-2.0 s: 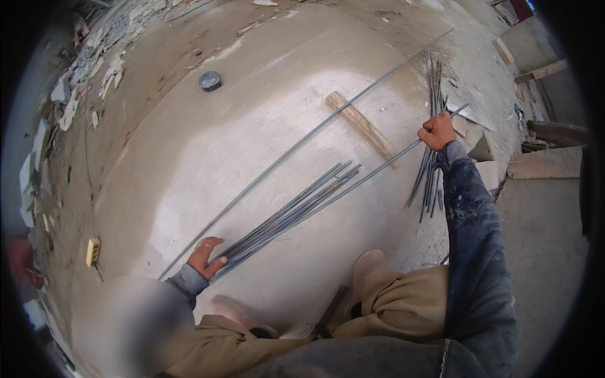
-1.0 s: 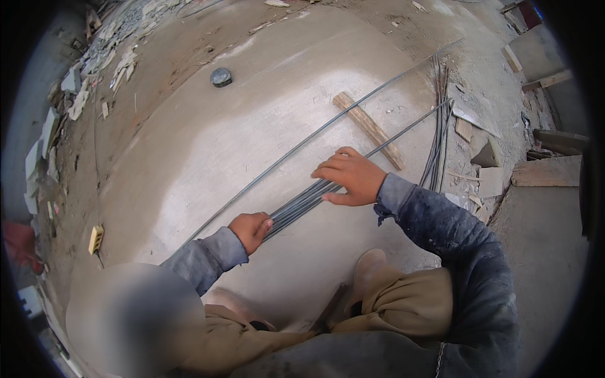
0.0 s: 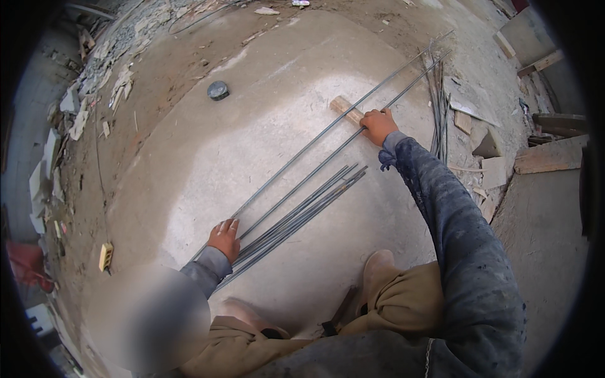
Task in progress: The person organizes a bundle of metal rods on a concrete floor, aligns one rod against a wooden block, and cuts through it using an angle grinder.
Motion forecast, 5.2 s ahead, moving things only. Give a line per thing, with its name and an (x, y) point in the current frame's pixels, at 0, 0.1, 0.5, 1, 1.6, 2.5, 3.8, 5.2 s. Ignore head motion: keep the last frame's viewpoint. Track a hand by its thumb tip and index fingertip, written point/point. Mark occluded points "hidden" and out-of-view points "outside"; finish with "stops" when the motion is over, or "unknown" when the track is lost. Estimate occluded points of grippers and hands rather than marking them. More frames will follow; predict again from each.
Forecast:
long metal rod: (288, 164) (289, 164) (248, 207) (248, 207) (285, 167) (240, 134) (249, 123) (294, 145)
shorter metal rod: (326, 161) (327, 164) (309, 178) (325, 162) (325, 162) (288, 136) (281, 108) (317, 124)
wooden block: (360, 119) (360, 119) (360, 119) (360, 119) (360, 119) (360, 119) (360, 119) (400, 140)
left hand: (237, 236)/(239, 224) (235, 231)/(240, 221) (155, 241)/(156, 239) (227, 261)/(222, 249) (218, 231)/(216, 229) (189, 207)/(186, 199) (231, 163)/(221, 147) (249, 198)/(244, 191)
right hand: (364, 134)/(364, 129) (368, 134)/(367, 128) (372, 120)/(372, 113) (339, 145)/(349, 155) (325, 157)/(332, 156) (292, 125)/(298, 125) (350, 140)/(345, 122) (375, 143)/(374, 129)

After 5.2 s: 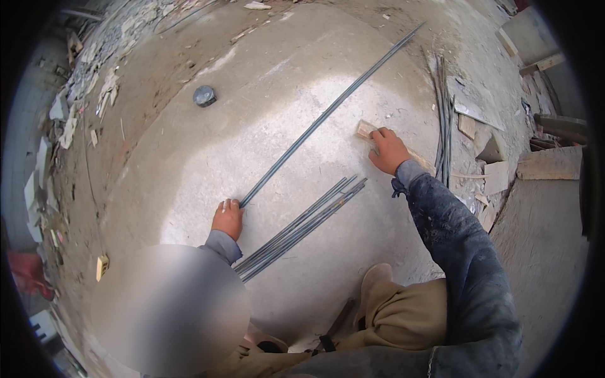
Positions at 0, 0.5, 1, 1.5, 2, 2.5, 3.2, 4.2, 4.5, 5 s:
long metal rod: (287, 152) (227, 220) (204, 252) (233, 215) (239, 208) (240, 207) (238, 206) (248, 195) (253, 190) (256, 187)
shorter metal rod: (312, 129) (281, 171) (255, 203) (288, 160) (299, 148) (297, 150) (308, 136) (306, 136) (307, 137) (311, 133)
left hand: (242, 210)/(236, 203) (170, 243)/(173, 233) (181, 295)/(174, 290) (189, 279)/(184, 270) (189, 271)/(185, 267) (177, 278)/(177, 272) (182, 279)/(178, 274) (209, 237)/(207, 228) (214, 238)/(212, 230) (216, 237)/(212, 231)
right hand: (375, 151)/(374, 136) (360, 136)/(350, 126) (253, 204)/(248, 202) (262, 193)/(257, 189) (276, 180)/(270, 175) (304, 149)/(299, 144) (289, 162)/(283, 158) (289, 162)/(286, 160) (290, 164)/(287, 161) (295, 158)/(290, 156)

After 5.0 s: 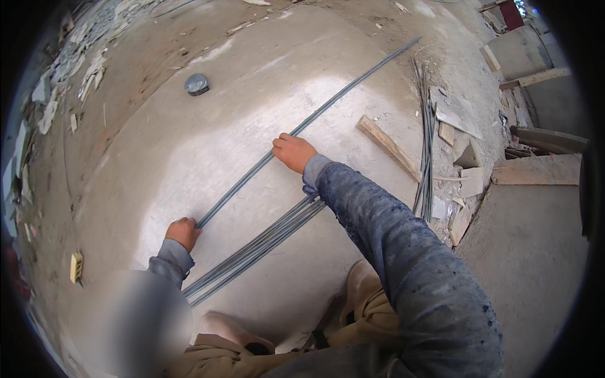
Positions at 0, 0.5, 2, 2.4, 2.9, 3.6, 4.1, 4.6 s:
long metal rod: (241, 182) (240, 182) (243, 181) (241, 181) (243, 181) (182, 246) (206, 217) (198, 226)
shorter metal rod: (299, 130) (301, 128) (309, 121) (309, 120) (312, 120) (281, 151) stops
left hand: (199, 233)/(194, 226) (200, 232)/(194, 227) (200, 231)/(196, 229) (199, 231)/(194, 229) (201, 230)/(197, 226) (162, 271)/(159, 267) (229, 261)/(231, 256) (282, 262)/(284, 258)
right hand: (284, 154)/(280, 152) (288, 149)/(282, 147) (288, 145)/(286, 142) (285, 147)/(282, 142) (287, 147)/(283, 141) (295, 143)/(290, 138) (290, 138)/(287, 133) (290, 140)/(286, 135)

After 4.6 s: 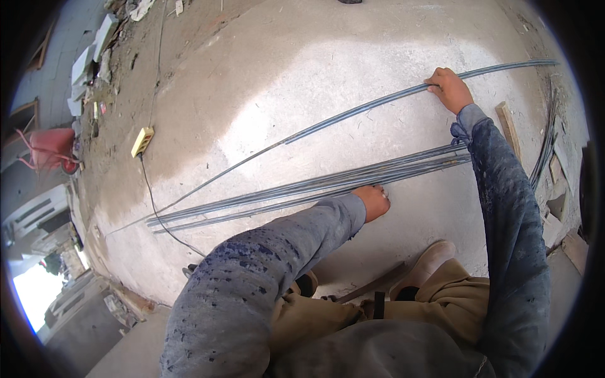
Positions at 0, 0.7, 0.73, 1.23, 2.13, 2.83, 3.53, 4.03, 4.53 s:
long metal rod: (302, 132) (280, 145) (310, 130) (250, 160) (293, 138) (307, 133) (317, 127) (316, 121) (330, 111)
shorter metal rod: (418, 90) (424, 91) (427, 89) (432, 87) (426, 91) (428, 40) (435, 22) stops
left hand: (375, 203)/(378, 200) (322, 166)/(325, 163) (306, 160)/(309, 157) (283, 150)/(281, 142) (289, 144)/(283, 142) (287, 144)/(283, 140) (281, 145)/(275, 137) (278, 142)/(274, 135) (296, 127)/(294, 124)
right hand: (431, 87)/(429, 81) (434, 88)/(431, 81) (435, 88)/(432, 81) (439, 87)/(435, 79) (435, 90)/(431, 81) (447, 43)/(442, 28) (515, 177)/(523, 158) (515, 180)/(523, 162) (511, 182)/(518, 163)

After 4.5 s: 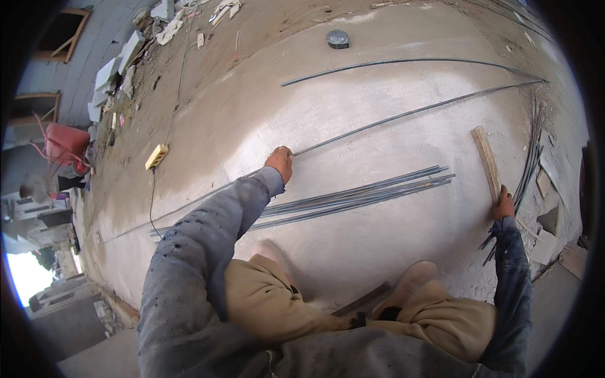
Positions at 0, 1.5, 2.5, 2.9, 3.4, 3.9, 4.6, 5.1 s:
long metal rod: (320, 145) (366, 184) (347, 186) (343, 186) (340, 176) (334, 181) (340, 180) (340, 172)
wooden block: (488, 163) (409, 156) stops
left hand: (290, 157)/(288, 155) (405, 172)/(401, 171) (395, 173)/(391, 173) (395, 173)/(392, 169) (395, 165)/(391, 165) (395, 167)/(389, 169) (395, 168)/(391, 164) (395, 163)/(391, 162)
right hand: (497, 204)/(504, 184) (436, 173)/(442, 158) (438, 159)/(438, 157) (437, 161)/(437, 158) (435, 163)/(430, 153) (435, 160)/(433, 159) (429, 157)/(430, 155) (425, 159)/(422, 148)

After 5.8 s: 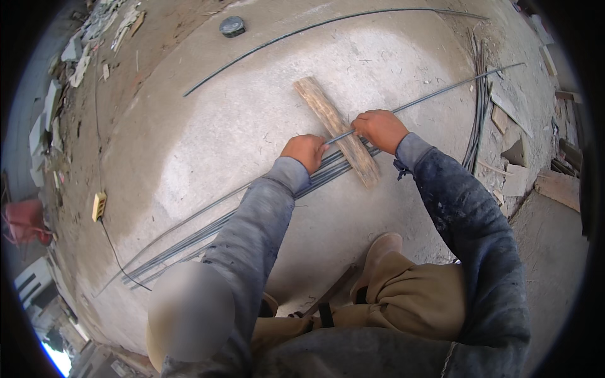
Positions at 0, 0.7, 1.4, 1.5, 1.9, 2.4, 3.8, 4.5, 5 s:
long metal rod: (260, 179) (243, 197) (263, 178) (266, 178) (262, 171) (262, 167) (179, 236) stops
angle grinder: hidden hidden hidden hidden hidden hidden (188, 311) (110, 270) (417, 110)
left hand: (327, 146)/(323, 144) (329, 147)/(325, 151) (326, 146)/(324, 145) (328, 148)/(324, 147) (324, 140)/(320, 140) (323, 137)/(320, 134) (199, 307)/(203, 317) (136, 283)/(125, 278) (372, 214)/(352, 145)
right hand: (359, 132)/(360, 130) (358, 135)/(359, 133) (358, 135)/(358, 130) (358, 135)/(359, 131) (358, 124)/(356, 120) (356, 123)/(356, 119) (322, 70)/(291, 61) (253, 163)/(240, 139) (384, 123)/(375, 107)

